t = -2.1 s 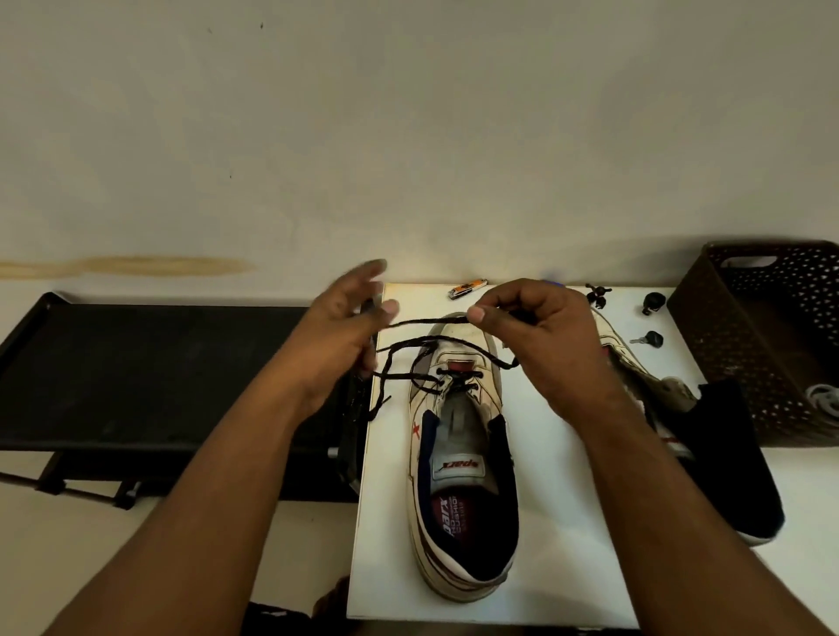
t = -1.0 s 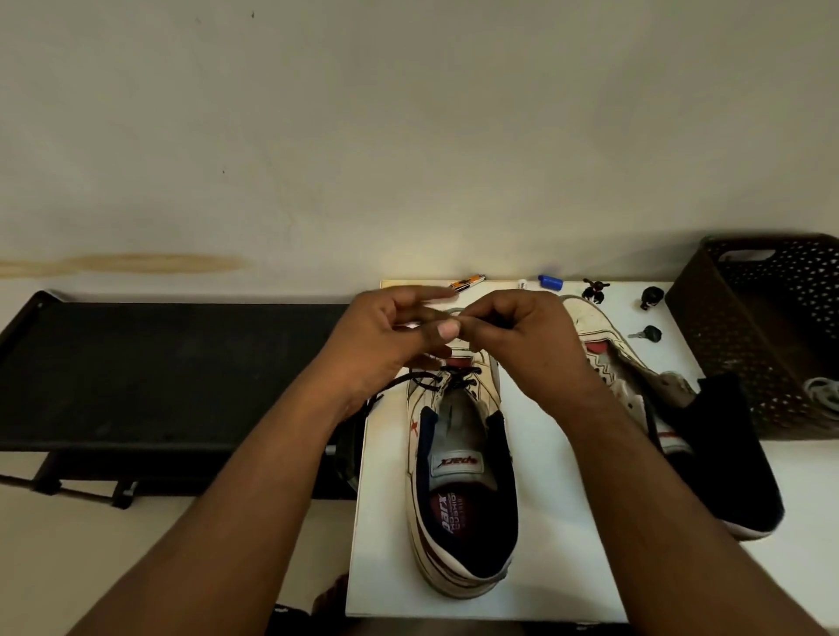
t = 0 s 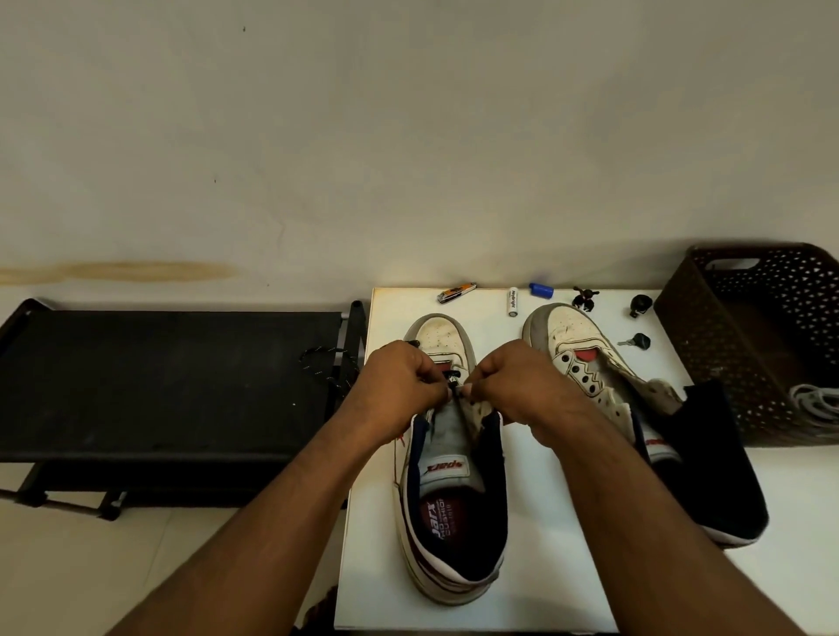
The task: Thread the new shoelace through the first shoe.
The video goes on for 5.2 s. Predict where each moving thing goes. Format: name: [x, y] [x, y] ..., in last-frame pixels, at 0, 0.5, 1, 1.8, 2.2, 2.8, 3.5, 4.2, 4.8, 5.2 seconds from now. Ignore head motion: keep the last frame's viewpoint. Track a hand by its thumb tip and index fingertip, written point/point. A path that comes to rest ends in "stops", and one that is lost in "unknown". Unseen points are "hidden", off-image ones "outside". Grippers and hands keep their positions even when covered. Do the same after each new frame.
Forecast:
black shoelace: [452, 375] [453, 377] [449, 378] [446, 374] [461, 382] [457, 382] [439, 370] [437, 368] [438, 377] [450, 379]
white sneaker with navy lining: [450, 460] [445, 458] [445, 457] [443, 455] [441, 456] [438, 457] [436, 449] [438, 449] [444, 452] [447, 451]
left hand: [445, 386]/[451, 386] [445, 384]/[451, 385] [441, 385]/[447, 387] [446, 384]/[448, 383] [433, 386]/[438, 387] [437, 386]/[437, 387] [432, 386]/[431, 381] [427, 384]/[433, 381] [424, 386]/[434, 368] [422, 386]/[455, 353]
right hand: [464, 392]/[461, 394] [465, 391]/[462, 395] [461, 388]/[457, 391] [463, 387]/[453, 390] [491, 379]/[470, 340] [469, 374]/[449, 350] [452, 384]/[439, 371] [452, 377]/[440, 374] [461, 377]/[446, 376] [481, 370]/[466, 350]

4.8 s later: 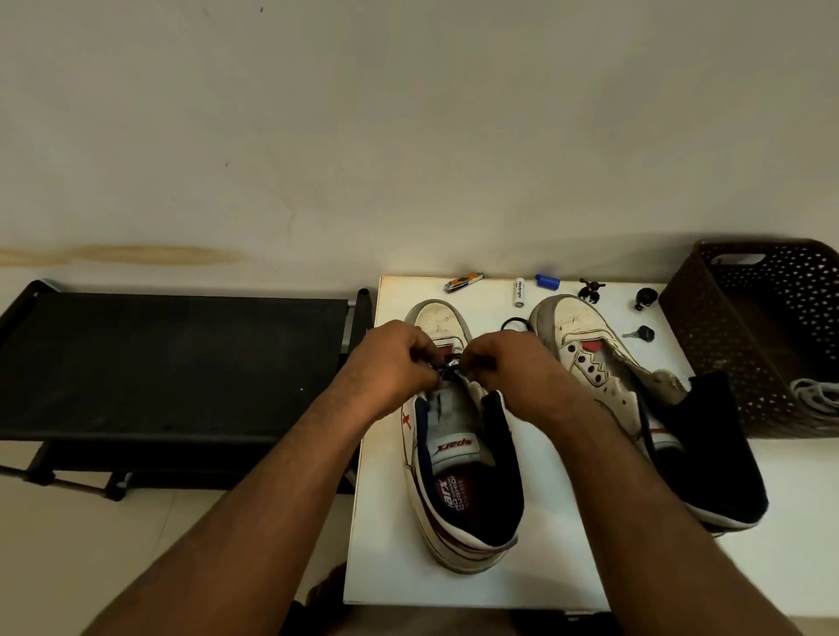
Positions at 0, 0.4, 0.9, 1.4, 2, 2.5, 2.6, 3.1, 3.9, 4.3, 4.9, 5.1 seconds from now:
black shoelace: [451, 367] [464, 369] [460, 367] [424, 370] [511, 338] [450, 369] [446, 374] [452, 365] [463, 365] [443, 360] stops
left hand: [438, 376]/[448, 358] [435, 376]/[469, 343] [437, 364]/[445, 333] [396, 376]/[393, 382] [461, 279]/[513, 323] [469, 320]/[472, 340] [463, 312]/[466, 334] [457, 311]/[457, 325] [455, 378]/[434, 394] [420, 376]/[419, 379] stops
right hand: [475, 367]/[459, 366] [495, 360]/[479, 341] [495, 346]/[486, 337] [474, 371]/[467, 371] [507, 280]/[501, 255] [470, 326]/[460, 287] [465, 320]/[452, 317] [460, 346]/[459, 344] [465, 341]/[463, 341] [446, 371]/[444, 371] [441, 375]/[435, 374] [439, 373]/[435, 374]

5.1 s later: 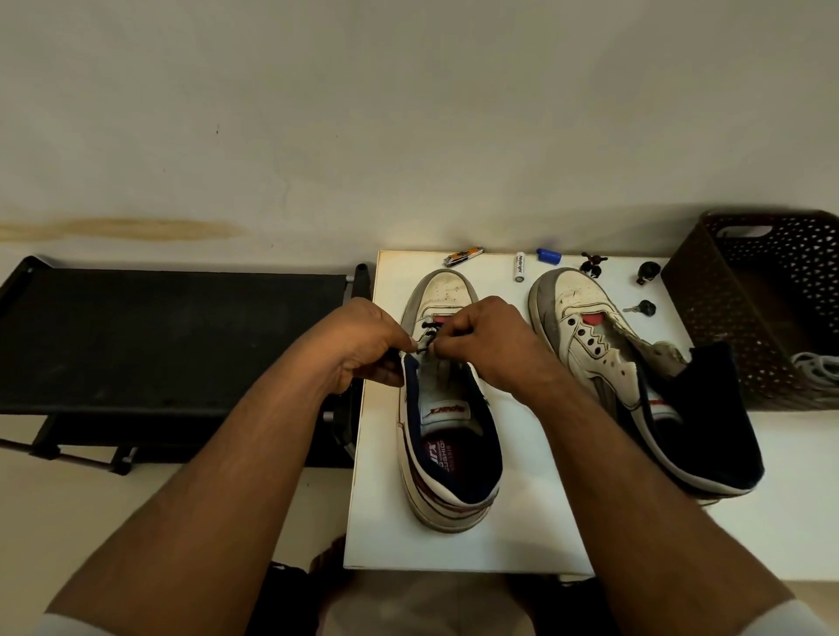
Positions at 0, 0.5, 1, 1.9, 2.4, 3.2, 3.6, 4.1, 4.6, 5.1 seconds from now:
black shoelace: [431, 330] [423, 336] [390, 339] [421, 341] [390, 337] [422, 333] [415, 339] [420, 344] [421, 332] [440, 332]
white sneaker with navy lining: [448, 405] [445, 406] [437, 405] [433, 405] [432, 402] [432, 405] [436, 405] stops
left hand: [415, 348]/[412, 348] [406, 350]/[412, 354] [394, 264]/[392, 282] [413, 340]/[412, 340] [381, 256]/[372, 280] [413, 343]/[420, 343] [347, 346]/[347, 348] [394, 354]/[399, 354] [447, 282]/[453, 285] [441, 291]/[452, 272]
right hand: [433, 345]/[429, 346] [422, 350]/[420, 346] [434, 349]/[408, 334] [436, 350]/[413, 335] [427, 348]/[407, 330] [420, 345]/[425, 331] [453, 359]/[463, 359] [451, 357]/[455, 358] [428, 309]/[420, 292] [447, 270]/[453, 285]

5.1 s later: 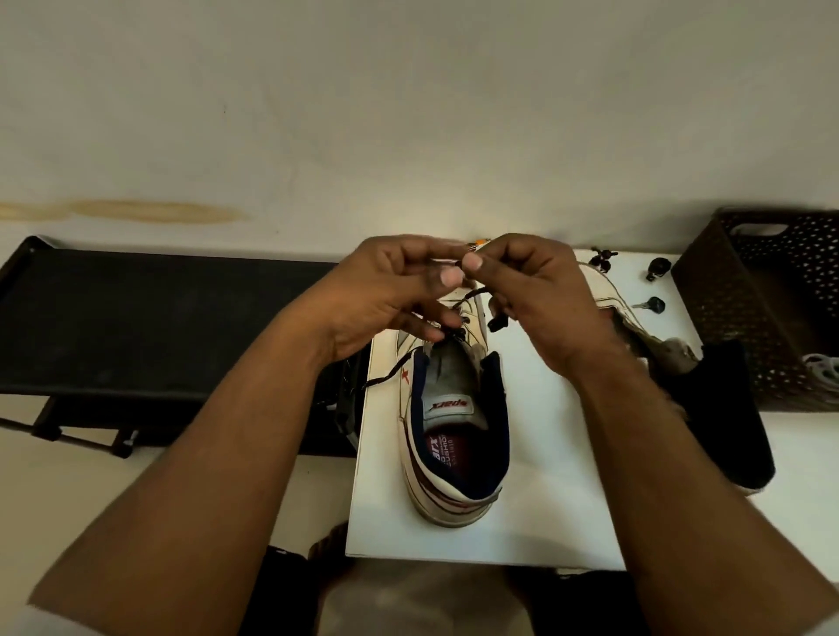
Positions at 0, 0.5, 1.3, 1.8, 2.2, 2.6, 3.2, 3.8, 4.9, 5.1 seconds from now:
black shoelace: [456, 321] [444, 331] [447, 327] [467, 323] [461, 331] [460, 328] [486, 334] [464, 333] [517, 297] [500, 331]
left hand: [460, 279]/[470, 260] [463, 286]/[463, 265] [455, 294]/[455, 296] [474, 326]/[466, 330] [465, 350]/[458, 349] [464, 344]/[461, 344] [468, 351]/[476, 343] [458, 352]/[475, 323] [449, 352]/[467, 321] [450, 348]/[467, 319]
right hand: [465, 258]/[472, 274] [462, 272]/[463, 271] [471, 267]/[491, 269] [478, 356]/[484, 319] [483, 347]/[485, 319] [481, 346]/[487, 320] [523, 326]/[517, 304] [484, 320]/[487, 342] [582, 221]/[614, 230] [546, 252]/[562, 240]

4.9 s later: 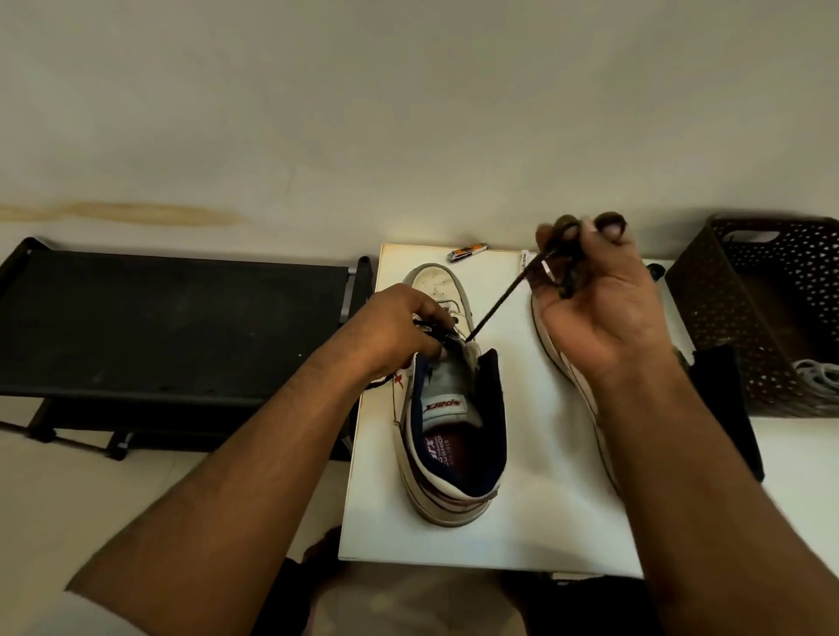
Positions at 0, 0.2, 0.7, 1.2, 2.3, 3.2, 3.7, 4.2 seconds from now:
black shoelace: [505, 299] [489, 333] [480, 308] [435, 330] [430, 312] [446, 289] [435, 326] [487, 369]
white sneaker with navy lining: [448, 399] [450, 398] [444, 395] [415, 392] stops
left hand: [439, 354]/[457, 323] [440, 350]/[457, 321] [431, 354]/[460, 317] [403, 310]/[410, 311] [421, 257]/[415, 292] [424, 256]/[429, 263] [439, 268]/[439, 206] [446, 291]/[454, 254]
right hand: [567, 225]/[598, 234] [534, 256]/[549, 243] [513, 263]/[514, 273] [469, 336]/[461, 336] [483, 220]/[464, 207] [494, 222]/[471, 247] [432, 288]/[430, 220] [421, 324]/[409, 292]

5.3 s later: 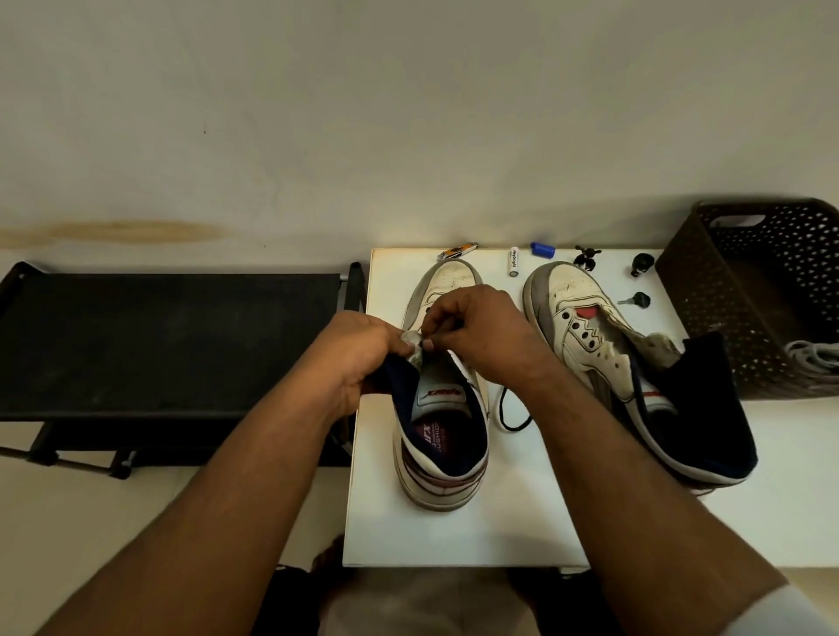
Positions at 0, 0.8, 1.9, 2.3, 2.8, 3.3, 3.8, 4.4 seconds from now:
black shoelace: [503, 409] [386, 326] [391, 342] [401, 318] [406, 330] [442, 327] [431, 328] [440, 326]
left hand: [410, 351]/[415, 341] [300, 241]/[303, 242] [401, 360]/[405, 350] [342, 238]/[347, 264] [433, 347]/[430, 325] [417, 356]/[425, 317] [402, 299]/[380, 314] [446, 310]/[460, 304]
right hand: [425, 344]/[422, 331] [425, 348]/[416, 337] [427, 344]/[417, 333] [441, 344]/[431, 331] [441, 341]/[431, 326] [465, 346]/[465, 343] [452, 342]/[449, 339] [450, 325]/[453, 253]

